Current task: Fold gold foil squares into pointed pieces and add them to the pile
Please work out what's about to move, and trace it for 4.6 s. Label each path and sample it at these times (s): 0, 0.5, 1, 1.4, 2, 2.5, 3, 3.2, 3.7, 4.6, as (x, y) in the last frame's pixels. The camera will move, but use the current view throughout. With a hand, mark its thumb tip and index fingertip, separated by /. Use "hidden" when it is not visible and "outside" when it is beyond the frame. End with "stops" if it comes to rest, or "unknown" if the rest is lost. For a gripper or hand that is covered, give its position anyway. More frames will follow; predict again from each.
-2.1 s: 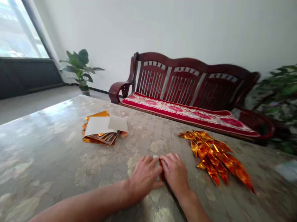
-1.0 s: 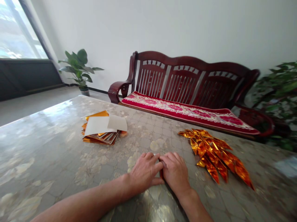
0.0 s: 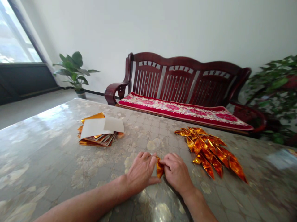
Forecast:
left hand: (160, 182)/(158, 161) (160, 182)/(159, 162) (160, 181)/(160, 161) (160, 180)/(160, 156) (159, 180)/(158, 157) (159, 180)/(158, 157) (159, 180)/(158, 162) (160, 181)/(158, 163) (160, 180)/(158, 162) (153, 175)/(159, 158)

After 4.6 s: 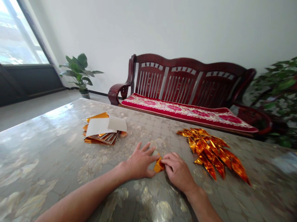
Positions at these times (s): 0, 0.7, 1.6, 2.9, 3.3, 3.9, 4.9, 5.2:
gold foil paper piece: (159, 166) (157, 159) (156, 158) (157, 162) (157, 162) (157, 163) (158, 167) (158, 168)
left hand: (155, 174)/(161, 157) (152, 161)/(150, 164) (154, 174)/(157, 167) (152, 156)/(152, 157) (152, 156)/(150, 159) (151, 162)/(150, 163) (153, 165)/(150, 159) (154, 166)/(153, 159)
right hand: (168, 163)/(160, 164) (166, 165)/(159, 166) (162, 160)/(161, 162) (163, 158)/(161, 159) (162, 158)/(161, 160) (163, 161)/(159, 161) (165, 161)/(165, 164) (166, 161)/(166, 165)

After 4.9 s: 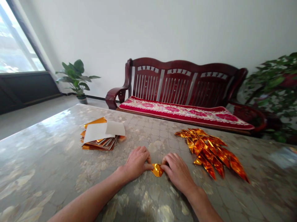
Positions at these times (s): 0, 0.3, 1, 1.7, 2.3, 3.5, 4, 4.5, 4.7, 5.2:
gold foil paper piece: (157, 170) (158, 171) (158, 159) (159, 161) (158, 161) (156, 164) (156, 163) (156, 165) stops
left hand: (153, 168)/(149, 163) (154, 169)/(152, 163) (150, 158)/(149, 161) (157, 161)/(159, 162) (156, 161)/(159, 161) (154, 155)/(154, 155) (153, 157)/(151, 159) (153, 155)/(156, 156) (154, 156)/(155, 158) (151, 151)/(152, 154)
right hand: (164, 164)/(165, 166) (165, 164)/(166, 167) (164, 159)/(164, 160) (161, 160)/(162, 163) (163, 162)/(161, 165) (162, 157)/(159, 155) (161, 156)/(161, 153) (160, 157)/(158, 154) (160, 157)/(158, 156) (159, 157)/(158, 160)

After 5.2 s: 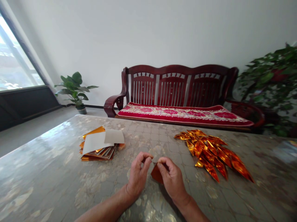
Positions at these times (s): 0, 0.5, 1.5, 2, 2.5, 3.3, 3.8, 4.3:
gold foil paper piece: (156, 173) (158, 174) (158, 177) (159, 167) (157, 160) stops
left hand: (150, 158)/(152, 160) (158, 162)/(155, 167) (153, 168)/(155, 170) (154, 162)/(152, 165) (148, 157)/(146, 159) (153, 162)/(152, 166) (148, 157)/(155, 158) (148, 158)/(150, 164)
right hand: (159, 162)/(158, 166) (159, 163)/(158, 168) (158, 163)/(157, 167) (167, 156)/(161, 154) (164, 162)/(164, 159) (165, 158)/(163, 159) (166, 156)/(168, 164) (165, 158)/(169, 168)

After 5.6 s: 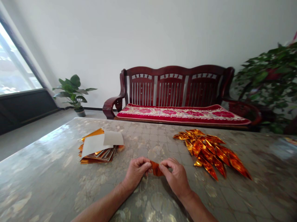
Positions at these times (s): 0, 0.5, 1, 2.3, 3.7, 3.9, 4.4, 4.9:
gold foil paper piece: (156, 168) (156, 169) (156, 169) (156, 171) (154, 161) (155, 162) (155, 161) (154, 163)
left hand: (152, 163)/(151, 167) (151, 159)/(150, 167) (152, 162)/(150, 164) (155, 167)/(156, 169) (149, 156)/(149, 162) (150, 157)/(150, 163) (152, 157)/(151, 162) (148, 160)/(150, 159)
right hand: (161, 163)/(160, 170) (161, 164)/(161, 170) (161, 165)/(161, 171) (159, 166)/(160, 173) (162, 157)/(160, 156) (162, 157)/(162, 159) (161, 157)/(163, 159) (162, 164)/(160, 163)

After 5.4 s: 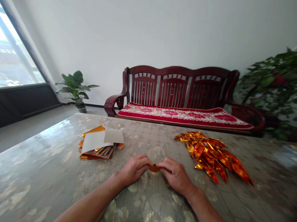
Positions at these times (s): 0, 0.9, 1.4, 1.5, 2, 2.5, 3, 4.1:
left hand: (149, 165)/(153, 168) (150, 168)/(154, 172) (151, 168)/(155, 171) (150, 167)/(153, 171) (152, 171)/(155, 173) (154, 171)/(155, 174) (155, 171)/(156, 175) (153, 172)/(154, 178)
right hand: (162, 168)/(156, 168) (160, 170)/(155, 172) (161, 170)/(154, 171) (159, 172)/(154, 173) (160, 172)/(155, 174) (159, 172)/(156, 174) (160, 172)/(157, 176) (161, 172)/(159, 179)

